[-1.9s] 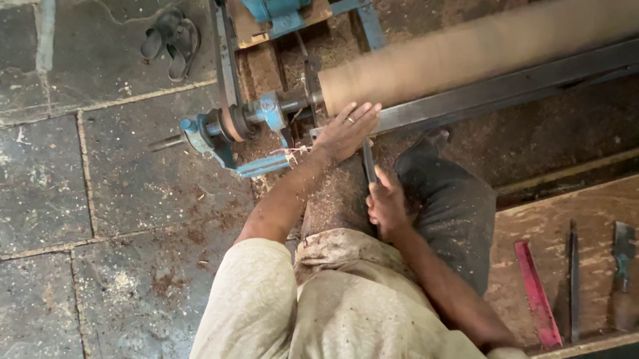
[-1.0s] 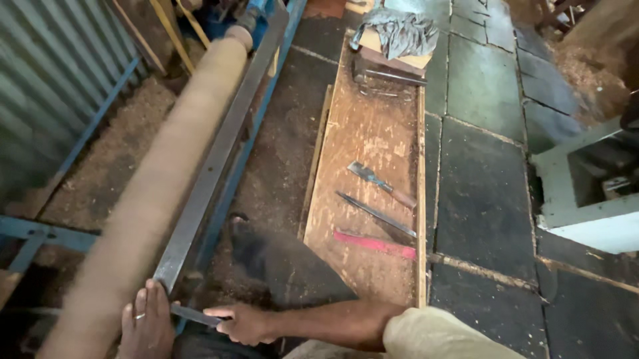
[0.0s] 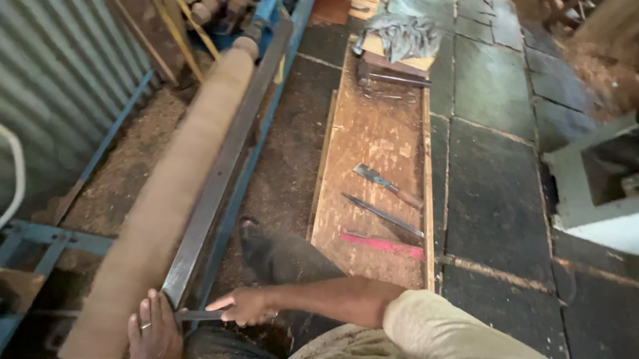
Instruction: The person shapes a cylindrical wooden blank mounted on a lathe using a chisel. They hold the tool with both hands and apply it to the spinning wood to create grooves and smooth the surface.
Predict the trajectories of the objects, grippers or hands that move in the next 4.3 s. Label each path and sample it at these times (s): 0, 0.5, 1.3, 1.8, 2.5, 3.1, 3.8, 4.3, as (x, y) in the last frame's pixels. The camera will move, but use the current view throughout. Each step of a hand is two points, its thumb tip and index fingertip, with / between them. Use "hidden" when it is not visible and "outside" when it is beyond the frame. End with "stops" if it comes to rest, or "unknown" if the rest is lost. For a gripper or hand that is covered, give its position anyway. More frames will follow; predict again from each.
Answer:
long dark steel turning chisel: (203, 315) (219, 309) (231, 294) (228, 297) (240, 278) (239, 280) (234, 278) (227, 289)
left hand: (180, 306)/(159, 294) (176, 303)/(167, 284) (204, 286)/(194, 264) (196, 294)/(188, 270) (212, 267)/(208, 241) (206, 277)/(204, 249) (202, 281)/(195, 256) (196, 287)/(190, 260)
right hand: (226, 319)/(208, 311) (235, 302)/(241, 317) (247, 309)/(237, 293) (249, 307)/(238, 293) (257, 296)/(248, 277) (259, 292)/(247, 277) (253, 284)/(237, 273) (245, 300)/(236, 286)

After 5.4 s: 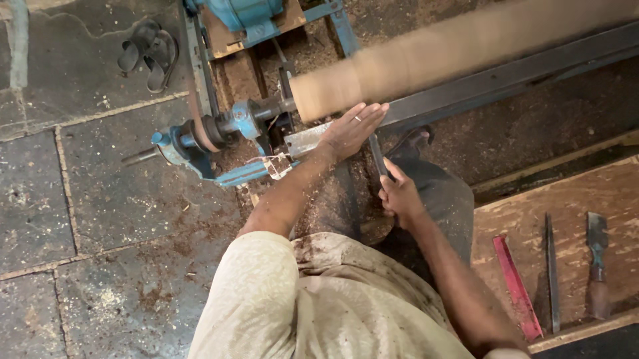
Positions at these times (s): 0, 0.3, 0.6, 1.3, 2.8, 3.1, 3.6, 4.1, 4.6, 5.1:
long dark steel turning chisel: (378, 158) (379, 157) (378, 155) (416, 155) (392, 160) (393, 161) (395, 158) (353, 153) (346, 163) (345, 159)
left hand: (363, 132)/(383, 112) (359, 132)/(377, 111) (354, 134)/(376, 115) (294, 200)/(280, 182) (379, 135)/(399, 117) (377, 137)/(395, 119) (373, 141)/(391, 122) (352, 130)/(364, 113) (352, 133)/(360, 118) (353, 132)/(359, 119)
right hand: (381, 179)/(381, 160) (386, 176)/(383, 158) (389, 173)/(383, 154) (411, 175)/(416, 157) (397, 178)/(393, 161) (398, 178)/(396, 160) (404, 176)/(398, 159) (352, 175)/(350, 161) (344, 177)/(344, 160) (349, 171)/(344, 158)

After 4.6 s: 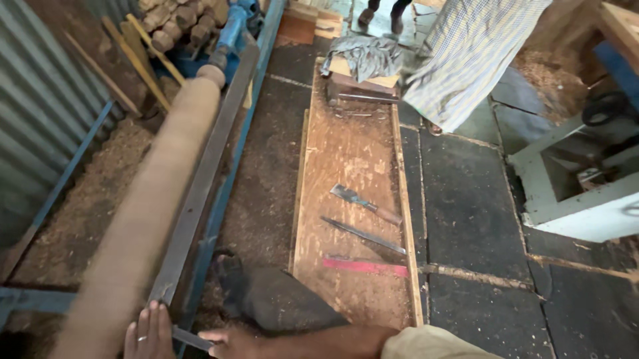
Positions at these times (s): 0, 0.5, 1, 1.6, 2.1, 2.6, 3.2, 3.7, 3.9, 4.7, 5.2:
long dark steel turning chisel: (195, 341) (188, 341) (185, 337) (192, 331) (231, 293) (229, 290) (230, 286) (230, 292) (226, 294) (233, 282) (234, 279)
left hand: (171, 317)/(163, 300) (171, 316)/(162, 303) (169, 320)/(158, 313) (177, 316)/(162, 307) (205, 283)/(202, 259) (204, 285)/(199, 261) (203, 285)/(196, 261) (203, 287)/(196, 264) (203, 287)/(198, 263) (208, 279)/(202, 255) (207, 280)/(201, 256)
right hand: (206, 352)/(193, 337) (202, 344)/(190, 338) (211, 339)/(192, 333) (212, 337)/(208, 340) (243, 308)/(233, 293) (244, 302)/(232, 290) (246, 291)/(234, 281) (243, 302)/(231, 292) (241, 308)/(230, 294) (249, 292)/(237, 280) (249, 287)/(236, 278)

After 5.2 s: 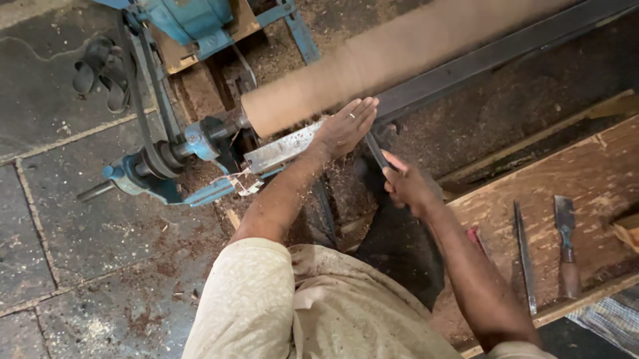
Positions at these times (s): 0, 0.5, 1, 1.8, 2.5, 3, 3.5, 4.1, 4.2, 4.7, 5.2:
long dark steel turning chisel: (377, 153) (375, 153) (368, 160) (377, 154) (374, 152) (368, 158) (371, 156) (378, 150) (378, 151) (366, 158) (366, 162)
left hand: (359, 132)/(372, 110) (358, 133)/(370, 110) (359, 136)/(374, 117) (362, 135)/(375, 116) (360, 134)/(369, 114) (360, 135)/(374, 118) (360, 135)/(372, 115) (359, 133)/(366, 114) (359, 133)/(367, 113) (358, 135)/(368, 114) (357, 139)/(376, 122)
right hand: (384, 172)/(380, 153) (387, 170)/(381, 153) (371, 177)/(371, 160) (380, 172)/(376, 153) (381, 171)/(377, 152) (370, 174)/(371, 159) (372, 174)/(371, 156) (389, 166)/(383, 150) (387, 166)/(381, 149) (368, 175)/(368, 159) (365, 180)/(369, 164)

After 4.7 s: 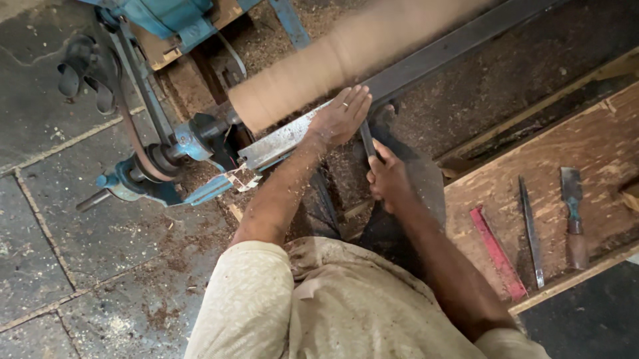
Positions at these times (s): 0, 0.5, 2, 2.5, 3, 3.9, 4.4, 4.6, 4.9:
long dark steel turning chisel: (367, 142) (368, 146) (370, 138) (376, 133) (382, 131) (367, 143) stops
right hand: (370, 159)/(369, 143) (367, 165)/(371, 148) (373, 157)/(371, 140) (383, 154)/(379, 135) (393, 148)/(386, 129) (367, 165)/(369, 147) (368, 160)/(369, 143) stops

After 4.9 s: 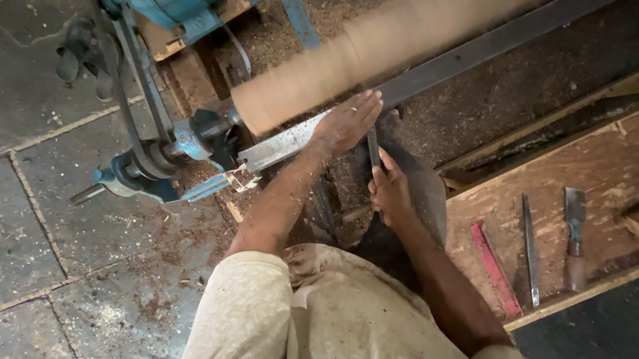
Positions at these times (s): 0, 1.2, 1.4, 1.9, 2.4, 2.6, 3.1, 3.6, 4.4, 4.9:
long dark steel turning chisel: (373, 148) (375, 144) (382, 145) (379, 141) (372, 171) (438, 173) (421, 184) (382, 150) (372, 140) (377, 135)
left hand: (364, 125)/(378, 101) (363, 121)/(376, 99) (364, 119)/(377, 96) (364, 118)/(380, 94) (338, 188)/(331, 160) (332, 174)/(323, 148) (419, 204)/(434, 184) (382, 155)/(377, 153) (345, 130)/(366, 107) (350, 127)/(357, 105)
right hand: (374, 169)/(376, 150) (375, 165)/(376, 146) (386, 164)/(384, 143) (385, 163)/(383, 144) (385, 190)/(380, 187) (431, 186)/(427, 181) (438, 211)/(439, 197) (383, 187)/(381, 188) (375, 163)/(375, 142) (389, 157)/(383, 137)

